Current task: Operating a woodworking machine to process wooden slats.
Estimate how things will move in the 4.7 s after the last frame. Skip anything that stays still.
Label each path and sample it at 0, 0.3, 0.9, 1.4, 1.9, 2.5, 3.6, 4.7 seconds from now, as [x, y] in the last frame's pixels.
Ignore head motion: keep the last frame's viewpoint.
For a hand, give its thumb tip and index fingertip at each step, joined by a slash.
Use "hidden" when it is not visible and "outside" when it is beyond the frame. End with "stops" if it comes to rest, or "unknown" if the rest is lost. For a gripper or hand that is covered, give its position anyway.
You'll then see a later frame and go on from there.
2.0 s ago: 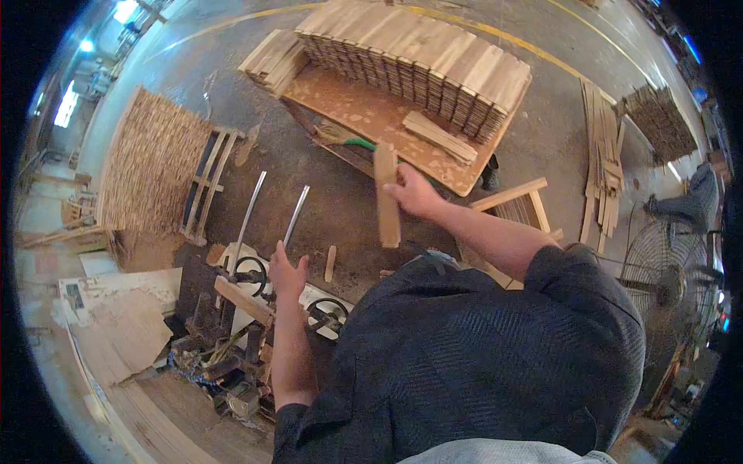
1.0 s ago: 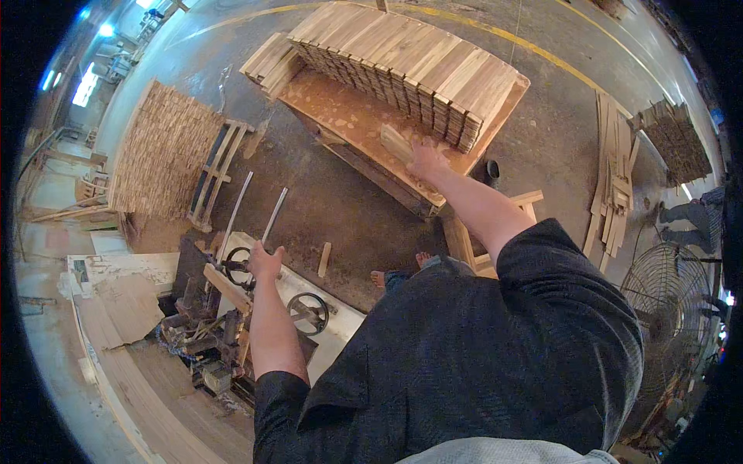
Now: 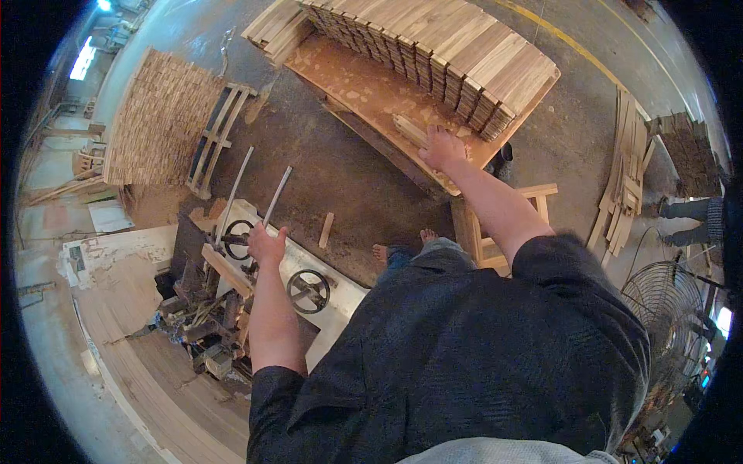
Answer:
small stack of wooden slats: [425, 139] [415, 103] [417, 118] [438, 131] [448, 121] stops
left hand: [284, 231]/[258, 224] [284, 230]/[258, 223] [283, 230]/[258, 223] [284, 232]/[259, 222] [282, 231]/[257, 223] [288, 233]/[261, 223] [280, 238]/[253, 225] [316, 294]/[298, 285]
right hand: [424, 152]/[433, 132] [417, 126]/[434, 109] [416, 135]/[431, 118] [439, 141]/[452, 129] [419, 167]/[423, 144] [424, 177]/[425, 147] [447, 193]/[439, 167] [436, 179]/[438, 150]

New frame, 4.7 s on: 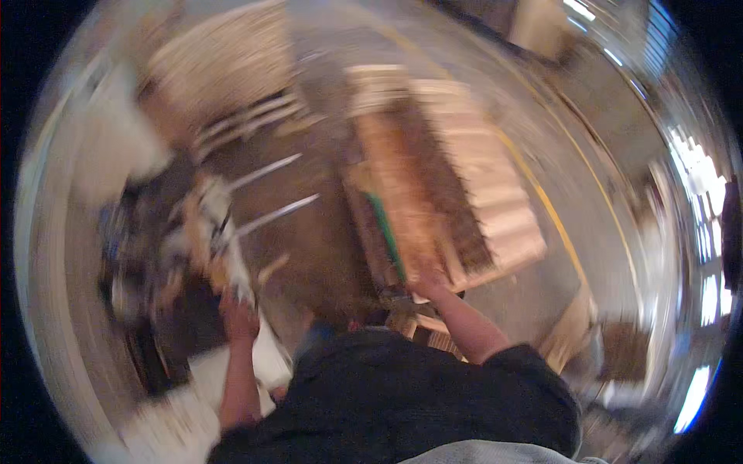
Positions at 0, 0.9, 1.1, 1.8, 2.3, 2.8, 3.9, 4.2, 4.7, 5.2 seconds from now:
light wooden slat: hidden [177, 291] [174, 289] [171, 291] [195, 326] [192, 326] [192, 326] [192, 326] [199, 327] [343, 280]
light wooden slat: [195, 232] [195, 232] [195, 232] [195, 232] [195, 232] [187, 213] [172, 293] [171, 290] [166, 294] [166, 294]
left hand: [255, 311]/[245, 293] [183, 289]/[173, 275] [183, 291]/[174, 278] [183, 290]/[173, 277] [207, 297]/[197, 288] [194, 231]/[188, 227] [174, 285]/[174, 294] [178, 289]/[179, 298] [198, 332]/[194, 317] [352, 295]/[359, 275]
right hand: [406, 284]/[419, 264] [412, 272]/[421, 242] [415, 271]/[426, 246] [413, 269]/[427, 245] [402, 270]/[418, 248] [409, 273]/[420, 251] [410, 273]/[424, 255] [408, 271]/[427, 258] [397, 281]/[408, 267] [366, 292]/[367, 269]

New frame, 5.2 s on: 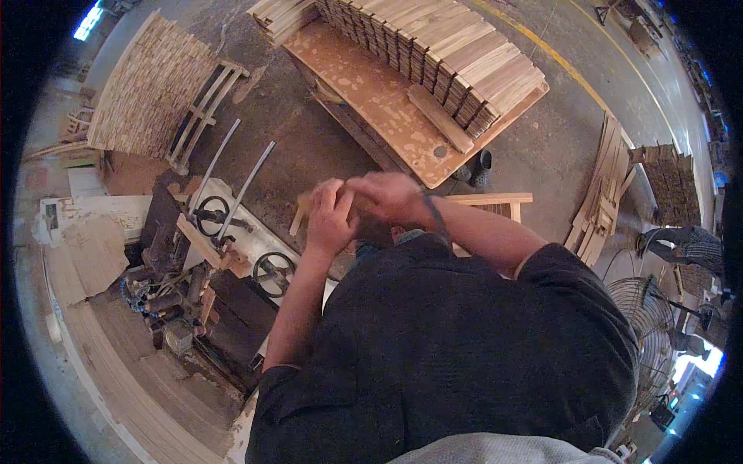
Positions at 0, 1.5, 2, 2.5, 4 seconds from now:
light wooden slat: [339, 202] [438, 118] hidden hidden hidden
light wooden slat: [200, 241] [193, 235] [175, 229] [163, 234] [368, 317]
left hand: [352, 214]/[349, 190] [202, 237]/[200, 238] [187, 237]/[184, 242] [183, 247]/[177, 250] [389, 310]/[385, 310]
right hand: [365, 204]/[354, 180] [386, 194]/[387, 190] [286, 194]/[278, 183] [264, 182]/[263, 171] [250, 188]/[243, 178]

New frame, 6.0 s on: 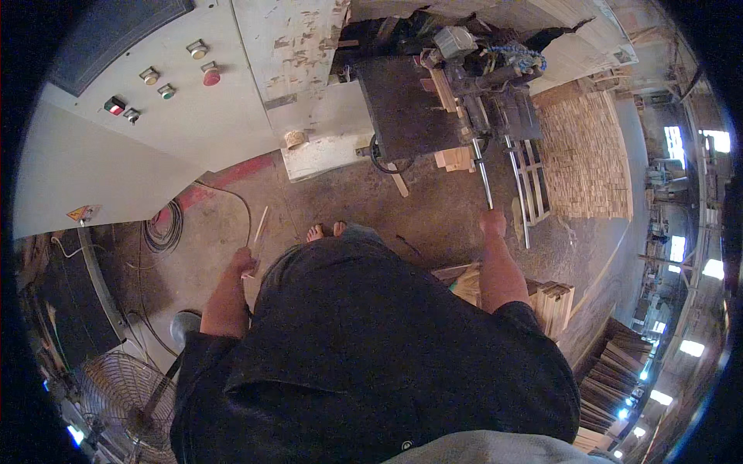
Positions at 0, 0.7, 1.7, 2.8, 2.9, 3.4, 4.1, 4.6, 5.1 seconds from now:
light wooden slat: [443, 88] [443, 88] [443, 88] [443, 92] [444, 94] [440, 95] [431, 142] [416, 218] [438, 228]
light wooden slat: [257, 238] [265, 234] [269, 230] [267, 227] [282, 197] [428, 104] [428, 79] [440, 90] [437, 98]
left hand: [256, 263]/[250, 260] [259, 259]/[256, 254] [261, 257]/[260, 253] [260, 260]/[258, 254] [271, 233]/[271, 227] [401, 121]/[394, 113] [407, 102]/[405, 93] [436, 97]/[432, 85] [433, 103]/[428, 99]
right hand: [483, 210]/[490, 214] [483, 210]/[492, 214] [481, 187]/[492, 187] [422, 106]/[445, 96] [418, 103]/[444, 95] [412, 112]/[431, 107] [422, 179]/[433, 163] [406, 254]/[426, 240] [419, 259]/[435, 253]

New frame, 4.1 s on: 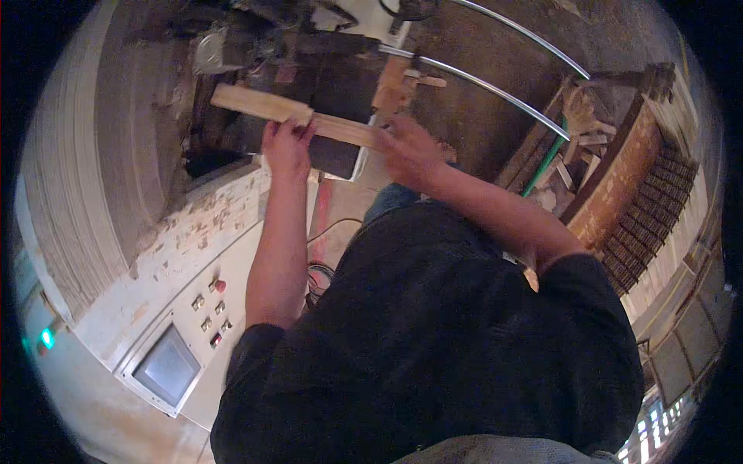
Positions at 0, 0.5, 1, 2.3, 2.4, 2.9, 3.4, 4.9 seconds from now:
light wooden slat: [346, 131] [439, 165] [464, 159] [572, 277] [573, 278] [573, 278] hidden hidden
light wooden slat: [262, 106] [294, 67] [307, 67] [299, 60] stops
left hand: [294, 119]/[286, 110] [309, 59]/[296, 53] [319, 61]/[315, 58] [363, 111]/[344, 95] [359, 110]/[339, 95] [332, 58]/[295, 53] [346, 109]/[326, 86] [364, 249]/[361, 253]
right hand: [389, 154]/[377, 133] [460, 208]/[469, 172] [472, 209]/[488, 180] [544, 277]/[556, 271] [554, 268]/[563, 262] [536, 254]/[546, 249] [521, 136]/[532, 122] [487, 81]/[497, 68]

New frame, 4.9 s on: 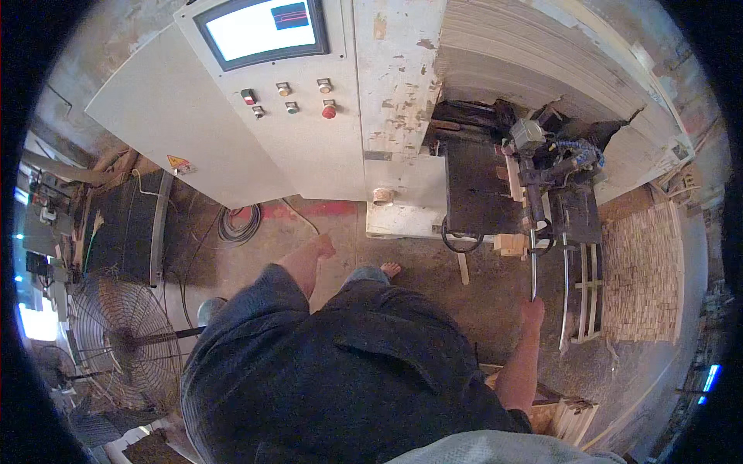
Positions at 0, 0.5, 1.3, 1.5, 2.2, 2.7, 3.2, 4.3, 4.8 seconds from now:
light wooden slat: [513, 177] [513, 177] [513, 177] [513, 177] [513, 177] [513, 177] [513, 177] [508, 181] [495, 186]
left hand: [333, 258]/[326, 256] [350, 280]/[347, 272] [365, 238]/[361, 235] [351, 140]/[348, 137] [326, 65]/[292, 48] [391, 199]/[389, 194] [356, 234]/[351, 227] [509, 207]/[517, 198] [504, 202]/[505, 188]
right hand: [524, 298]/[532, 301] [526, 300]/[532, 302] [523, 299]/[531, 301] [521, 298]/[531, 300] [523, 298]/[531, 302] [522, 299]/[529, 303] [522, 300]/[529, 304] [514, 303]/[517, 306] [516, 306]/[515, 310]

